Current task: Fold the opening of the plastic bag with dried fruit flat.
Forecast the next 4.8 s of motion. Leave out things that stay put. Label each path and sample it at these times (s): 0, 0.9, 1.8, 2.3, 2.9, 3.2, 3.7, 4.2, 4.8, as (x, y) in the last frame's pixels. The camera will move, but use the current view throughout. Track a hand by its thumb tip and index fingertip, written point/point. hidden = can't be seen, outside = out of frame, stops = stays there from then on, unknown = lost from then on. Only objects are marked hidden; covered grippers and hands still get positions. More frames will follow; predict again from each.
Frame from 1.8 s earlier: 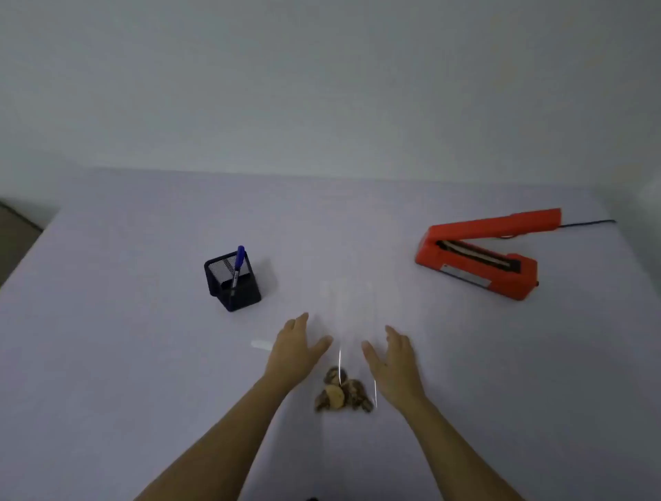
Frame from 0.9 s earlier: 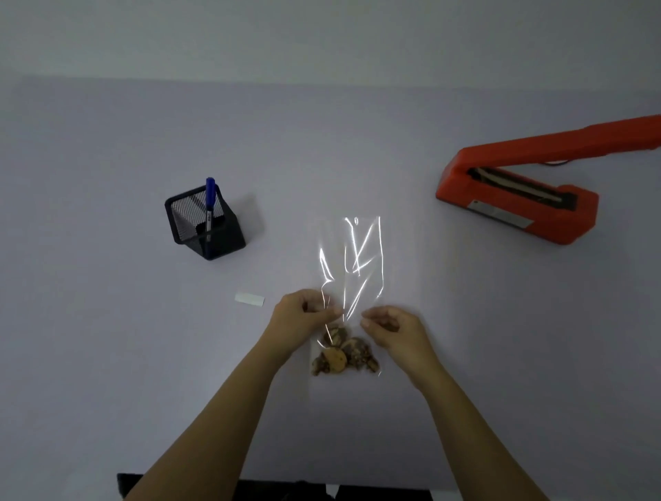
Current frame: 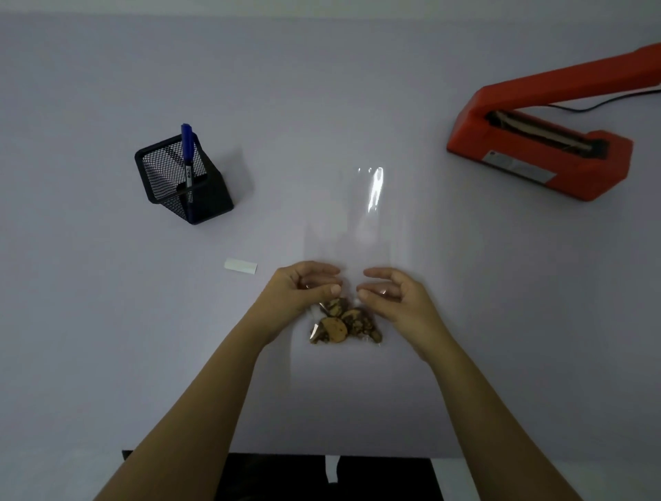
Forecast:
left hand: (339, 290)/(341, 273) (336, 286)/(339, 267) (328, 300)/(332, 287) (343, 291)/(343, 285) (339, 289)/(339, 284) (334, 283)/(334, 283) (330, 278)/(318, 276) (330, 280)/(338, 277) (322, 278)/(317, 280)
right hand: (359, 292)/(363, 274) (350, 293)/(358, 265) (360, 300)/(365, 294) (356, 295)/(361, 290) (361, 298)/(365, 288) (362, 298)/(368, 292) (368, 287)/(373, 275) (370, 288)/(361, 282) (368, 282)/(365, 284)

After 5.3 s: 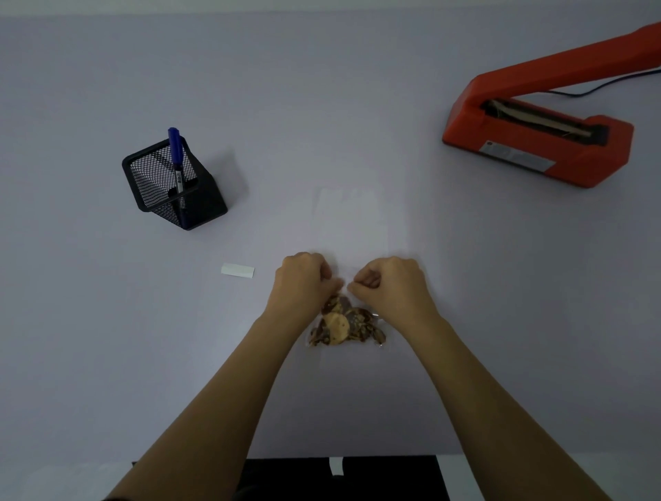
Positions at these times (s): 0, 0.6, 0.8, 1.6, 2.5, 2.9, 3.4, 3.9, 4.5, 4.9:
left hand: (338, 276)/(328, 276) (333, 277)/(340, 276) (331, 278)/(337, 272) (338, 285)/(340, 203) (338, 284)/(339, 220) (336, 285)/(342, 201) (332, 278)/(340, 268) (337, 281)/(332, 212) (338, 280)/(321, 201) (341, 282)/(332, 226)
right hand: (351, 284)/(355, 282) (355, 282)/(346, 277) (357, 283)/(349, 275) (351, 289)/(355, 204) (347, 288)/(357, 220) (348, 289)/(360, 196) (352, 286)/(352, 264) (346, 288)/(355, 214) (347, 286)/(370, 209) (346, 288)/(366, 233)

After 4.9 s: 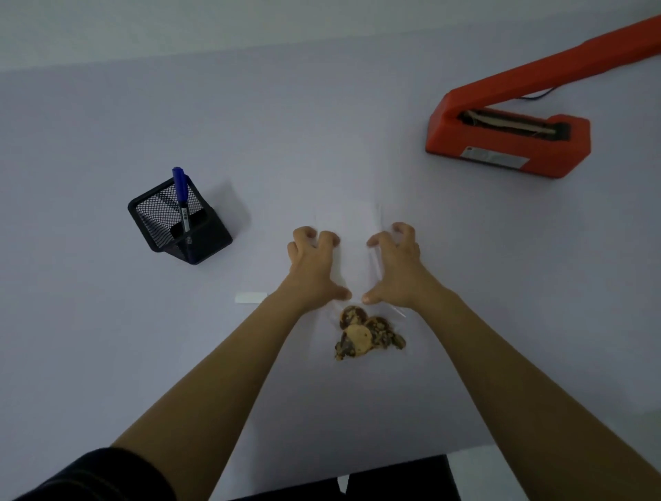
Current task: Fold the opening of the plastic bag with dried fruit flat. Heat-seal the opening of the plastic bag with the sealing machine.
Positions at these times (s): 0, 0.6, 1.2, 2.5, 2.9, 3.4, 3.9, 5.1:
clear plastic bag of dried fruit: (357, 284) (368, 286) (459, 228) (509, 192) (502, 196) (497, 198) (496, 199) (496, 204)
red heat sealer: (511, 128) (511, 128) (511, 128) (511, 128) (511, 128) (507, 130) (487, 144) (482, 149)
left hand: (353, 293)/(336, 241) (359, 292)/(352, 250) (432, 212)/(434, 192) (476, 160)/(486, 171) (473, 161)/(483, 172) (470, 161)/(477, 171) (471, 161)/(475, 171) (468, 167)/(474, 176)
right hand: (359, 298)/(369, 243) (378, 285)/(380, 248) (483, 224)/(487, 206) (562, 156)/(563, 144) outside (617, 77)/(605, 57) (575, 114)/(569, 94) (568, 119)/(565, 100)

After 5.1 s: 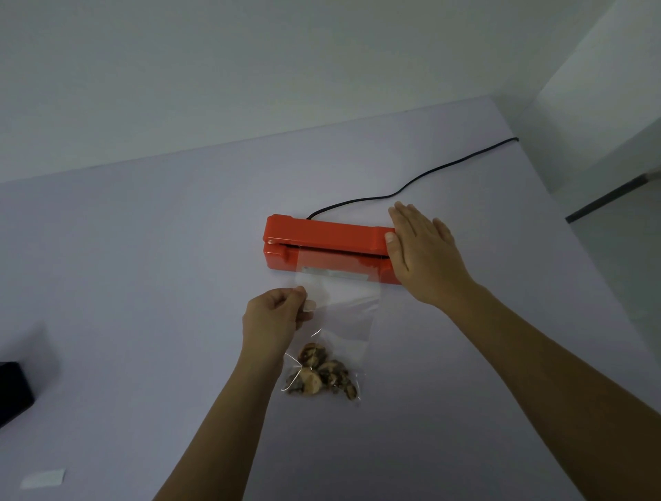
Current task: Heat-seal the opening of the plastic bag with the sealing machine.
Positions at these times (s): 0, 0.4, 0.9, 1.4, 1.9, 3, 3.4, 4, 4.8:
red heat sealer: (341, 248) (339, 248) (340, 248) (341, 248) (343, 247) (341, 248) (345, 248) (318, 240) (331, 237)
left hand: (298, 288)/(307, 296) (298, 287)/(307, 295) (301, 287)/(309, 294) (302, 287)/(310, 296) (303, 287)/(311, 295) (302, 288)/(309, 295) (301, 289)/(308, 294) (302, 291)/(309, 297) (320, 272)/(313, 240)
right hand: (391, 234)/(395, 208) (390, 234)/(395, 207) (393, 234)/(396, 206) (394, 232)/(397, 205) (396, 233)/(398, 206) (393, 234)/(397, 205) (395, 243)/(404, 194) (268, 168)/(305, 81) (366, 260)/(357, 285)

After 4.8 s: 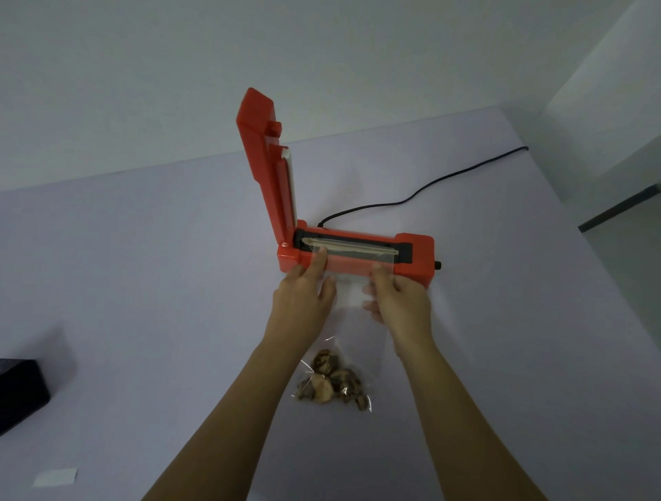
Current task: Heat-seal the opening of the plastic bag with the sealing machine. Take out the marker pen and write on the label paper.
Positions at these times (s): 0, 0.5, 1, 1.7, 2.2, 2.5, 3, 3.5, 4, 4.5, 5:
clear plastic bag of dried fruit: (344, 331) (351, 321) (351, 310) (350, 308) (348, 306) (350, 306) (350, 309) (339, 316) (244, 382) (231, 388) (206, 394)
left hand: (330, 273)/(324, 242) (331, 269)/(325, 240) (333, 267)/(328, 242) (325, 269)/(325, 240) (325, 274)/(320, 241) (325, 273)/(319, 240) (324, 271)/(309, 237) (291, 306)/(293, 304) (189, 350)/(191, 357) (188, 346)/(181, 341) (53, 360)/(44, 344)
right hand: (375, 262)/(366, 286) (379, 259)/(375, 282) (371, 244)/(364, 260) (358, 228)/(359, 225) (350, 232)/(350, 224) (346, 243)/(348, 230) (351, 264)/(355, 246) (368, 305)/(382, 254) (257, 420)/(260, 379) (232, 426)/(262, 367) (166, 383)/(179, 354)

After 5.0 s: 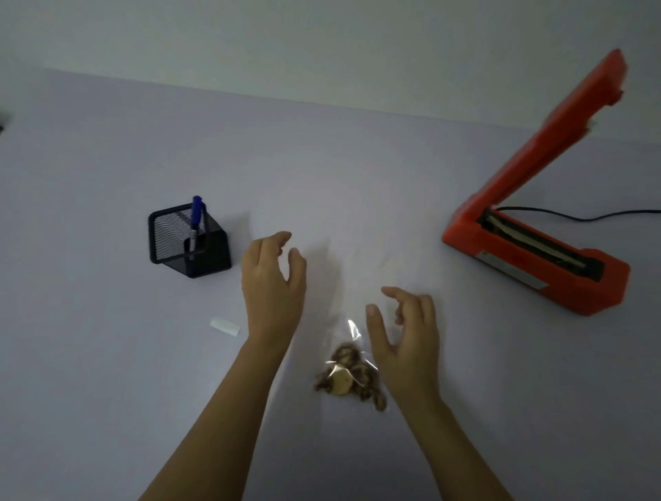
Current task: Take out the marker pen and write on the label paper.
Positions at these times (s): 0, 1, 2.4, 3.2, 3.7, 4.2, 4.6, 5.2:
blue marker pen: (194, 226) (184, 207) (176, 161) (166, 156) (265, 326) (259, 333) (261, 333) (254, 318)
small blue marker cap: hidden (149, 235) hidden (109, 307) (124, 319) stops
left hand: (278, 244)/(273, 229) (123, 210)/(116, 184) (69, 232)/(98, 253) (97, 308)/(113, 323) (121, 325)/(129, 318) (177, 340)/(184, 325) (203, 335)/(202, 323) (198, 335)/(198, 331)
right hand: (361, 300)/(370, 282) (190, 178)/(184, 161) (132, 129)/(98, 186) (102, 142)/(109, 184) (212, 296)/(225, 318) (214, 301)/(225, 326) (222, 302)/(231, 324) (215, 293)/(217, 319)

